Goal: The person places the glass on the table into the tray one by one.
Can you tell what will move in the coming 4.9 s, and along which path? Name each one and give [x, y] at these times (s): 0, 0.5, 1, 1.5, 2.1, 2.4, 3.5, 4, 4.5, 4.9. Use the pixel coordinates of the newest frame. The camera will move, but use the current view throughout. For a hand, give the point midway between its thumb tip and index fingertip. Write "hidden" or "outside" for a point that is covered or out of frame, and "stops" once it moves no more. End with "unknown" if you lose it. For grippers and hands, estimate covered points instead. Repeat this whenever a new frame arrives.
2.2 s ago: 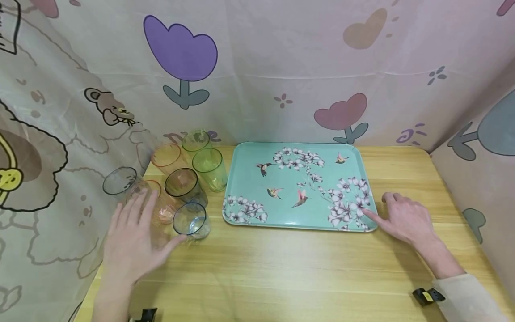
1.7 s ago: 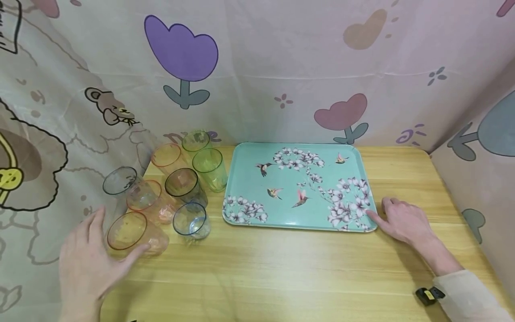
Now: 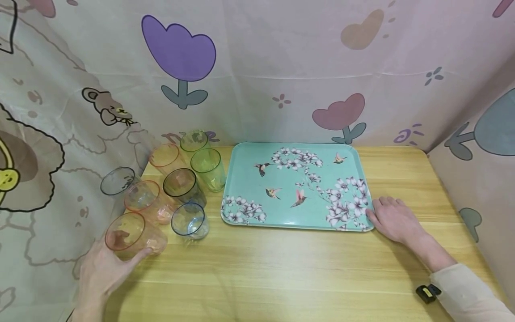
tall transparent pink glass: [136, 234] [136, 234] [137, 235] [137, 236] [139, 235] [149, 231] [184, 221] [213, 216] [241, 215] [258, 213]
left hand: [128, 245] [132, 243] [131, 243] [129, 245] [123, 246] [132, 239] [168, 228] [200, 224] [230, 222] [248, 221]

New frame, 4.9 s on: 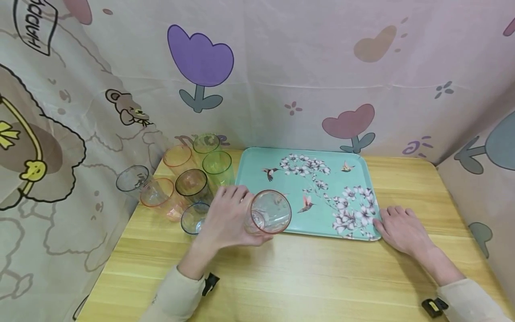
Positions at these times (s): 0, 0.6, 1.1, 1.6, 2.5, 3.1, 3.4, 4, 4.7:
tall transparent pink glass: [267, 214] [283, 212] [294, 209] [310, 206] [323, 197] [335, 191] [339, 187] [342, 176] [352, 167]
left hand: [256, 222] [274, 219] [287, 215] [302, 211] [317, 198] [329, 191] [334, 188] [338, 175] [348, 170]

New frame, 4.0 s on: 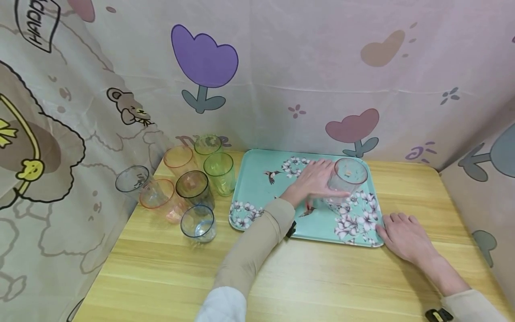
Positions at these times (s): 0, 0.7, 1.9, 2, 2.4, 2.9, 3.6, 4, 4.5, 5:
tall transparent pink glass: [345, 181] [356, 171] [354, 167] stops
left hand: [341, 179] [351, 174] [349, 171] [349, 171] [349, 169] [343, 165] [341, 161] [337, 163] [333, 172] [316, 178]

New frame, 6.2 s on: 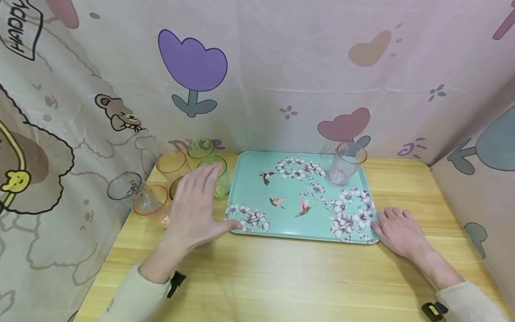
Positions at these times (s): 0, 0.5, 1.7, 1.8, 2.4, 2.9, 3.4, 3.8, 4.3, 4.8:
short transparent blue glass: [194, 229] [194, 229] [194, 229] [194, 229] [194, 230] [195, 231] [197, 230] [201, 232] [210, 233] [222, 231]
left hand: [225, 194] [191, 211] [181, 239] [181, 238] [185, 235] [188, 233] [188, 232] [191, 235] [201, 240] [213, 237]

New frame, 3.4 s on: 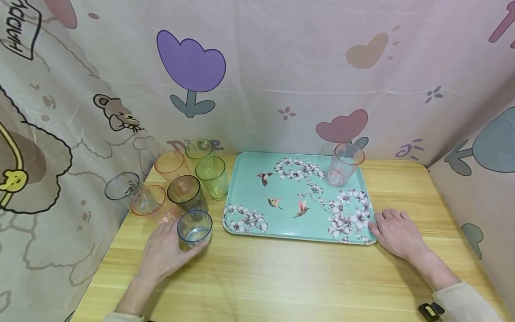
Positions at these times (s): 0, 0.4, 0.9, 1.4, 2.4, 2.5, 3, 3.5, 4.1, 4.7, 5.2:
short transparent blue glass: [195, 231] [199, 232] [208, 234] [220, 232] [258, 223] [261, 221] [276, 216] [294, 214] [314, 214] [331, 209] [342, 208]
left hand: [186, 232] [189, 236] [199, 241] [211, 237] [251, 229] [253, 229] [268, 222] [287, 218] [308, 218] [324, 212] [335, 212]

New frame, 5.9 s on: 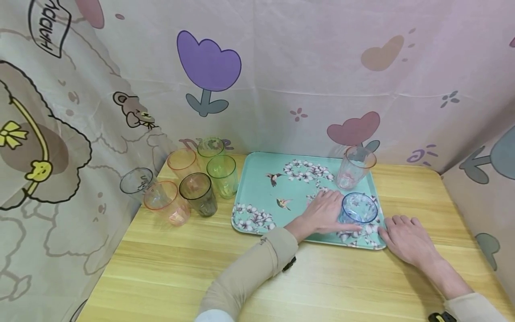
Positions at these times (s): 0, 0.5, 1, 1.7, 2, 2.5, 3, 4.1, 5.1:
left hand: [349, 215] [349, 217] [350, 219] [344, 216] [338, 215] [325, 212] [307, 206] [218, 202] [146, 205]

